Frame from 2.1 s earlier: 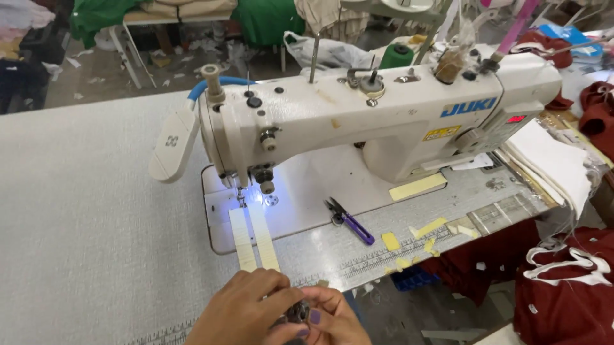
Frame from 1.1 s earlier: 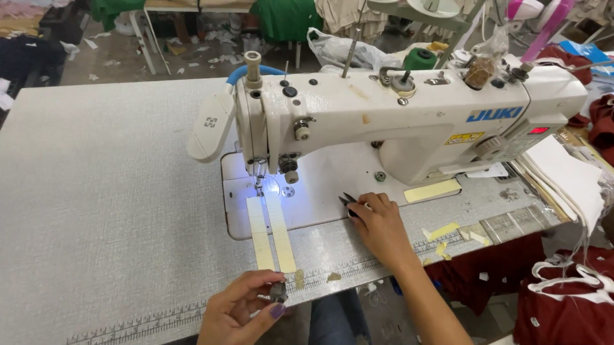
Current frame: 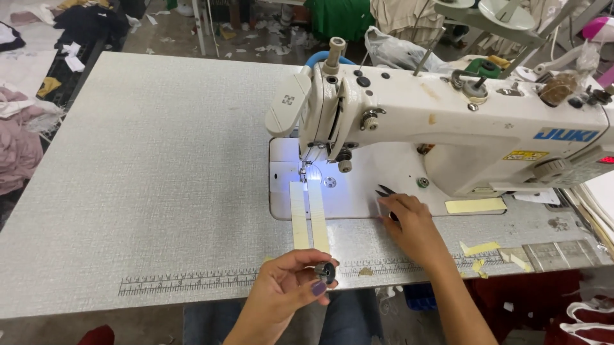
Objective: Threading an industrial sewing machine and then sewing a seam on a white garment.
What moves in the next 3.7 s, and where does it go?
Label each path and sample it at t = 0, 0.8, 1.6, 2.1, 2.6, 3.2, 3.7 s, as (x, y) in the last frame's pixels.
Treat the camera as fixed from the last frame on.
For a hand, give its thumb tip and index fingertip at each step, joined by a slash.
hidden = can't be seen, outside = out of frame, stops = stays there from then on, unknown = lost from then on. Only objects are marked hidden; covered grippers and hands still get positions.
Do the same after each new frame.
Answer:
metal bobbin case: (325, 272) (349, 282) (350, 289) (344, 311) (345, 307) stops
bobbin with white thread: (393, 216) (354, 279) (351, 288) hidden hidden hidden hidden
purple thread snips: (391, 196) (401, 204) stops
left hand: (325, 281)/(331, 260) (353, 296)/(349, 268) (354, 297)/(359, 269) (353, 321)/(353, 298) (346, 314)/(348, 293) (351, 316)/(346, 294) (346, 312)/(344, 290)
right hand: (385, 220)/(380, 200) (359, 290)/(367, 284) (360, 301)/(365, 288) (362, 300)/(358, 301) (378, 310)/(377, 309) (375, 319)/(378, 318) (369, 323)/(371, 322)

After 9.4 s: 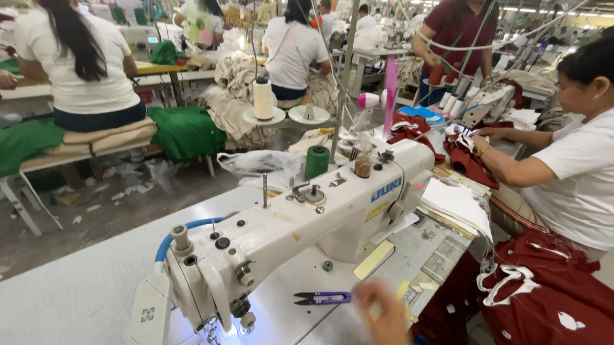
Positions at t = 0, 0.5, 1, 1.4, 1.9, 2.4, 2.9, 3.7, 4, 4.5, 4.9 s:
white sewing thread: hidden (375, 132) (433, 155) (388, 202) (342, 233) (313, 248) (320, 250) (265, 181) stops
right hand: (347, 291)/(345, 291) (379, 129)/(376, 131) (430, 99)/(429, 109) (375, 161)/(370, 165) (358, 179)/(351, 182) (366, 198)/(359, 199) (327, 242)/(301, 240) (267, 172)/(269, 174) (266, 171)/(269, 176) (264, 172)/(264, 174) (262, 177)/(262, 179)

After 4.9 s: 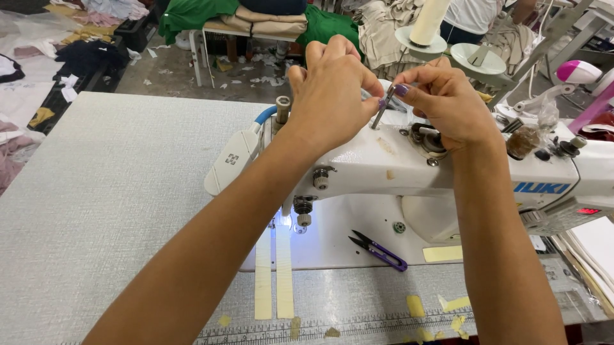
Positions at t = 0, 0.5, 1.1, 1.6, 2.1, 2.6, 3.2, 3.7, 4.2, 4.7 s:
white sewing thread: (390, 94) (389, 94) (388, 94) (389, 91) (381, 149) (344, 163) (346, 169) (360, 170) (358, 165) (349, 164)
left hand: (378, 100)/(386, 100) (381, 102)/(385, 102) (389, 106)/(377, 109) (374, 95)/(371, 113) (371, 161)/(362, 175) (329, 174)/(326, 189) (337, 175)/(337, 187) (363, 181)/(364, 188) (349, 172)/(345, 182) (337, 173)/(336, 183)
right hand: (393, 87)/(392, 90) (392, 89)/(389, 93) (395, 91)/(391, 90) (397, 99)/(393, 83) (414, 125)/(404, 101) (363, 155)/(358, 150) (356, 169)/(352, 163) (357, 176)/(356, 151) (374, 164)/(365, 155) (367, 160)/(361, 161)

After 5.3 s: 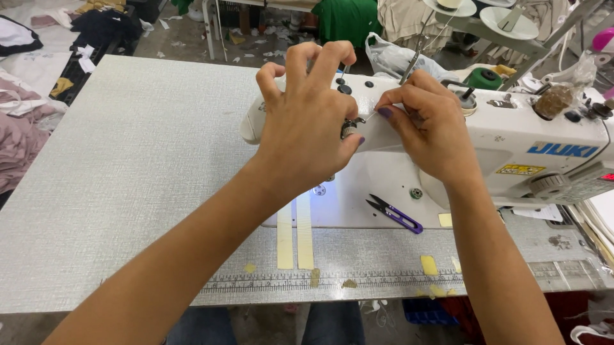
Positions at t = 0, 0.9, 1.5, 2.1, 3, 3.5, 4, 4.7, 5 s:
white sewing thread: (370, 115) (376, 113) (361, 119) (360, 154) (344, 150) (348, 155) (362, 155) (374, 138) (373, 140)
left hand: (361, 142)/(346, 135) (348, 98)/(365, 112) (311, 135)/(313, 145) (313, 111)/(332, 120) (327, 140)/(329, 167) (337, 154)/(334, 173) (349, 178)/(358, 165) (348, 146)/(355, 150) (350, 146)/(358, 145)
right hand: (388, 105)/(379, 107) (374, 115)/(369, 119) (396, 125)/(390, 120) (372, 162)/(367, 158) (371, 159)/(347, 153) (354, 164)/(350, 158) (370, 143)/(372, 139) (377, 141)/(379, 141) (379, 143)/(381, 146)

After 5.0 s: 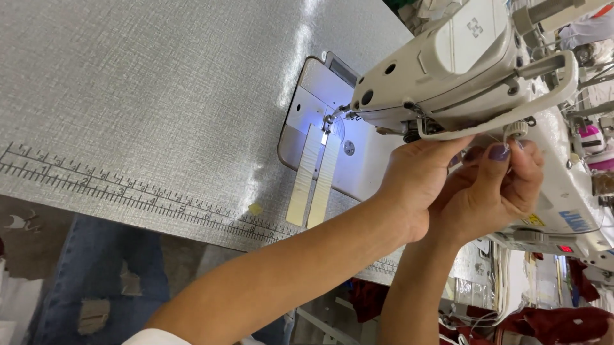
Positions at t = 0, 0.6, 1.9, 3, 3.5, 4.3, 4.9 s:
white sewing thread: (505, 142) (484, 144) (486, 141) (441, 157) (457, 190) (484, 166) (487, 166)
left hand: (475, 135)/(479, 137) (472, 133)/(484, 138) (462, 119)/(483, 112) (421, 136)/(434, 128) (458, 187)/(454, 183) (450, 186)/(451, 181) (457, 177)/(460, 176)
right hand: (501, 147)/(505, 153) (495, 172)/(506, 166) (477, 143)/(488, 147) (447, 172)/(443, 179) (429, 197)/(432, 195) (512, 145)/(514, 141) (503, 158)/(509, 153)

